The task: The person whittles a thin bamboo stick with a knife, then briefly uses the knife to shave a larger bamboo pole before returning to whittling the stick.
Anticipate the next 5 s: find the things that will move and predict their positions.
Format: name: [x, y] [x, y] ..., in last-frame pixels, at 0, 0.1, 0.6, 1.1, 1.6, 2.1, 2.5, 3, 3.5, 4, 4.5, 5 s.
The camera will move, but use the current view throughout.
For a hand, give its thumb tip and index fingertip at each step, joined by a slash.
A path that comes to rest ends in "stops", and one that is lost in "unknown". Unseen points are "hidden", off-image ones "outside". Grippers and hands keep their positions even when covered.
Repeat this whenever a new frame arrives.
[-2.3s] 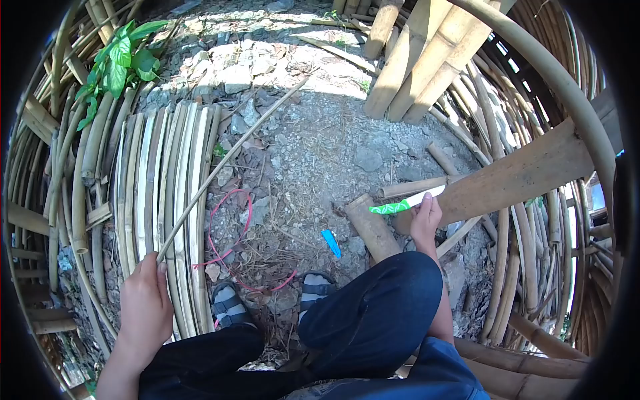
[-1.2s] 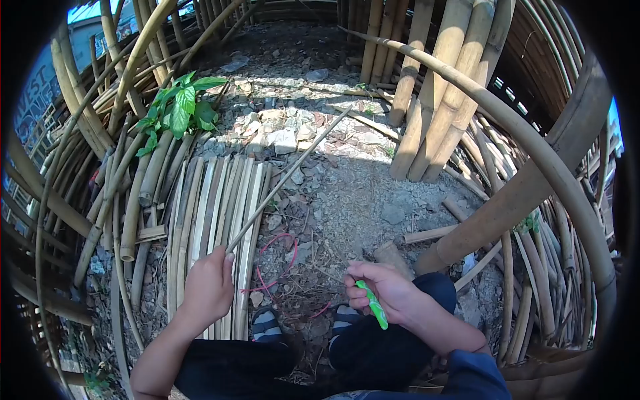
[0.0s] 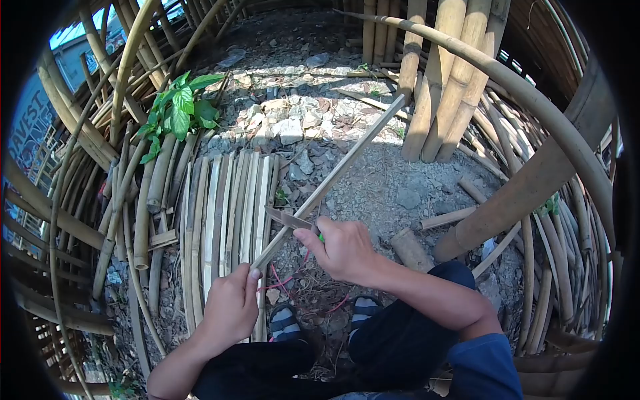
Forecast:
thin bamboo stick: [323, 188] [321, 188] [323, 186] [315, 189] [314, 185] [316, 184] [315, 187] [307, 190] [304, 193] [303, 193] [310, 206] [308, 193]
green-handled knife: [314, 229] [319, 222] [329, 212] [327, 216] [324, 217] [327, 213] [328, 210] [326, 212] [346, 184] [358, 174] [393, 138] [351, 190]
left hand: [254, 270]/[255, 281] [254, 270]/[255, 280] [253, 268]/[252, 280] [252, 271]/[247, 284] [248, 268]/[246, 279] [250, 268]/[248, 281] [249, 268]/[247, 281] [244, 275]/[240, 288] [242, 275]/[238, 289] [238, 278]/[235, 292] stops
right hand: [300, 233]/[326, 241] [303, 224]/[329, 233] [309, 217]/[339, 218] [316, 226]/[339, 217] [313, 220]/[339, 221] [315, 218]/[339, 218] [319, 212]/[343, 212] [320, 211]/[343, 211] [335, 191]/[356, 190] [343, 184]/[366, 184] [384, 145]/[399, 160] [339, 194]/[361, 198]

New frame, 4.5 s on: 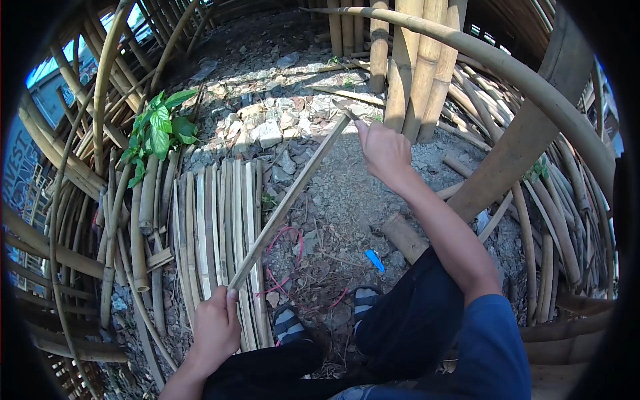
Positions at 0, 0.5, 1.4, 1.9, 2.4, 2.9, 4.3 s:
thin bamboo stick: [286, 204] [282, 191] [268, 187] [282, 188] [278, 191] stops
green-handled knife: [361, 124] [323, 182] [381, 119] [334, 160] [349, 137] [344, 146] [353, 134]
right hand: [353, 132]/[371, 145] [312, 187]/[335, 188] [382, 119]/[388, 140] [323, 161]/[344, 170] [346, 136]/[362, 154] [338, 143]/[358, 156] [356, 131]/[365, 151]

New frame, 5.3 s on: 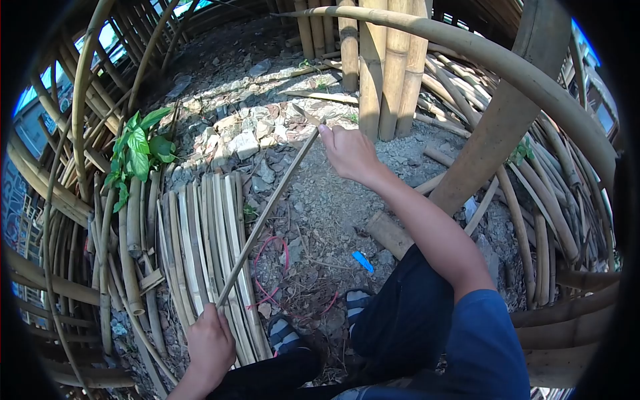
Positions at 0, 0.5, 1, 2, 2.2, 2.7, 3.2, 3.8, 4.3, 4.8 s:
thin bamboo stick: [265, 215] [249, 205] [251, 203] [244, 201] [241, 203] [241, 202] [237, 200] [242, 201] [242, 196] [248, 196]
green-handled knife: [323, 127] [360, 120] [305, 174] [247, 255] [248, 247] [246, 277] [246, 269] [253, 250] [271, 212] [282, 190]
left hand: [220, 311]/[217, 320] [206, 314]/[205, 324] [210, 309]/[208, 314] [215, 284]/[209, 284] [213, 284]/[207, 286] [212, 286]/[207, 289] [209, 287]/[205, 293] [209, 290]/[209, 296] [207, 294]/[205, 300] [209, 298]/[208, 303]
right hand: [323, 126]/[336, 147] [360, 117]/[369, 133] [295, 176]/[318, 179] [236, 264]/[262, 267] [237, 255]/[264, 263] [239, 284]/[266, 286] [236, 272]/[266, 277] [242, 255]/[274, 263] [259, 222]/[288, 230] [275, 193]/[301, 209]

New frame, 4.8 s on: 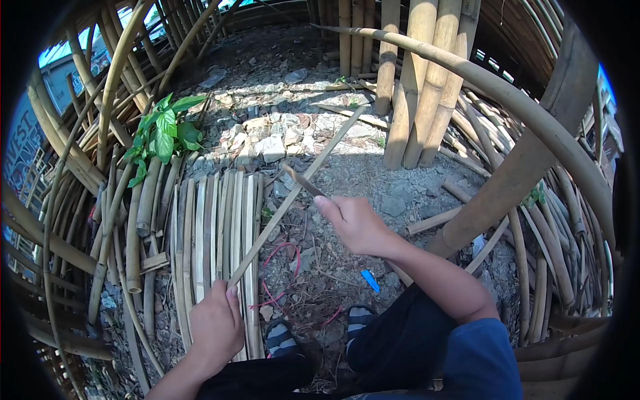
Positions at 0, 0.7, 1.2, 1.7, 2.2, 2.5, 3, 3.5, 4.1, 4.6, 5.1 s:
thin bamboo stick: [290, 198] [290, 199] [291, 205] [294, 213] [293, 199] [292, 211] [298, 213] [305, 206] [285, 207] [288, 199] [289, 198]
green-handled knife: [323, 198] [320, 219] [360, 152] [370, 146] [334, 194] [375, 140] [375, 142] [392, 144] [283, 267] [280, 275] [277, 276]
left hand: [233, 289]/[228, 295] [231, 290]/[229, 298] [230, 291]/[229, 305] [234, 297]/[232, 307] [229, 293]/[229, 306] [226, 299]/[228, 311] [232, 301]/[232, 315] [231, 304]/[232, 321] [239, 282]/[233, 293] [239, 278]/[233, 281] [239, 279]/[234, 280]
right hand: [317, 200]/[336, 219] [315, 216]/[335, 238] [356, 153]/[371, 176] [368, 142]/[381, 169] [327, 194]/[347, 219] [371, 139]/[383, 169] [372, 142]/[384, 170] [388, 139]/[394, 166] [275, 274]/[296, 281] [272, 281]/[298, 286] [271, 283]/[295, 288]

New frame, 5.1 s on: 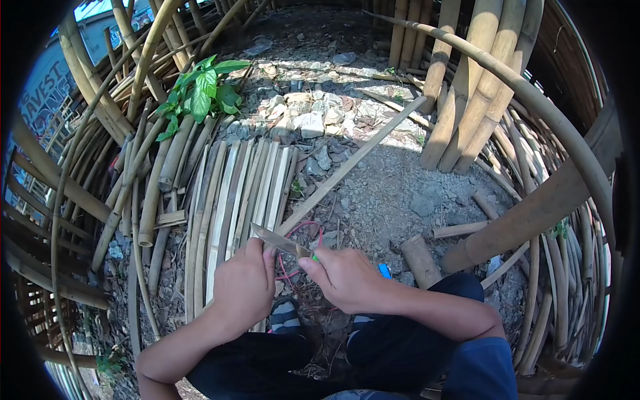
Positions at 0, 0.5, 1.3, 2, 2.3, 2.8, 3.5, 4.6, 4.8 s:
thin bamboo stick: [337, 176] [330, 176] [331, 186] [344, 177] [338, 181] [340, 179] [349, 181] [339, 179] [337, 180]
green-handled knife: [310, 255] [332, 221] [379, 171] [325, 240] [384, 165] [382, 163] [354, 212] [404, 156] [409, 149]
left hand: [269, 251]/[261, 251] [263, 249]/[256, 253] [266, 257]/[255, 265] [268, 253]/[262, 264] [264, 257]/[257, 268] [265, 256]/[258, 270] [268, 260]/[262, 273] [255, 271]/[249, 276] [255, 268]/[249, 277]
right hand: [303, 261]/[325, 270] [327, 222]/[342, 239] [373, 172]/[382, 192] [323, 235]/[339, 249] [382, 166]/[388, 189] [381, 163]/[384, 187] [348, 213]/[362, 229] [402, 155]/[404, 178] [408, 149]/[409, 174]

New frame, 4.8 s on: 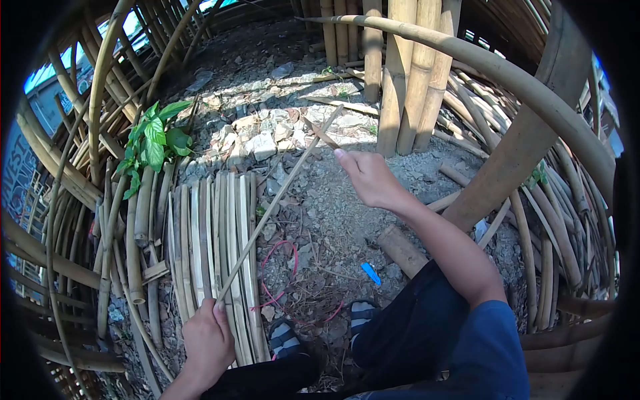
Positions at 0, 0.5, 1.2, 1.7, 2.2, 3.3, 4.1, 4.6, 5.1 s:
thin bamboo stick: [274, 202] [272, 201] [284, 211] [282, 207] [284, 213] [278, 220] [327, 203] [322, 202] [288, 196]
green-handled knife: [339, 150] [378, 119] [323, 184] [318, 202] [314, 216] [354, 170] [353, 189] [380, 167] [302, 235]
left hand: [219, 305]/[219, 314] [216, 305]/[216, 314] [226, 299]/[227, 315] [227, 301]/[227, 315] [225, 304]/[227, 321] [226, 287]/[234, 312] [259, 287]/[261, 303] [251, 290]/[250, 295] [237, 287]/[233, 300]
right hand: [336, 151]/[349, 174] [378, 122]/[381, 151] [316, 186]/[334, 207] [311, 204]/[331, 222] [310, 211]/[331, 226] [348, 171]/[361, 195] [325, 194]/[320, 204] [369, 162]/[357, 178] [293, 235]/[314, 243]

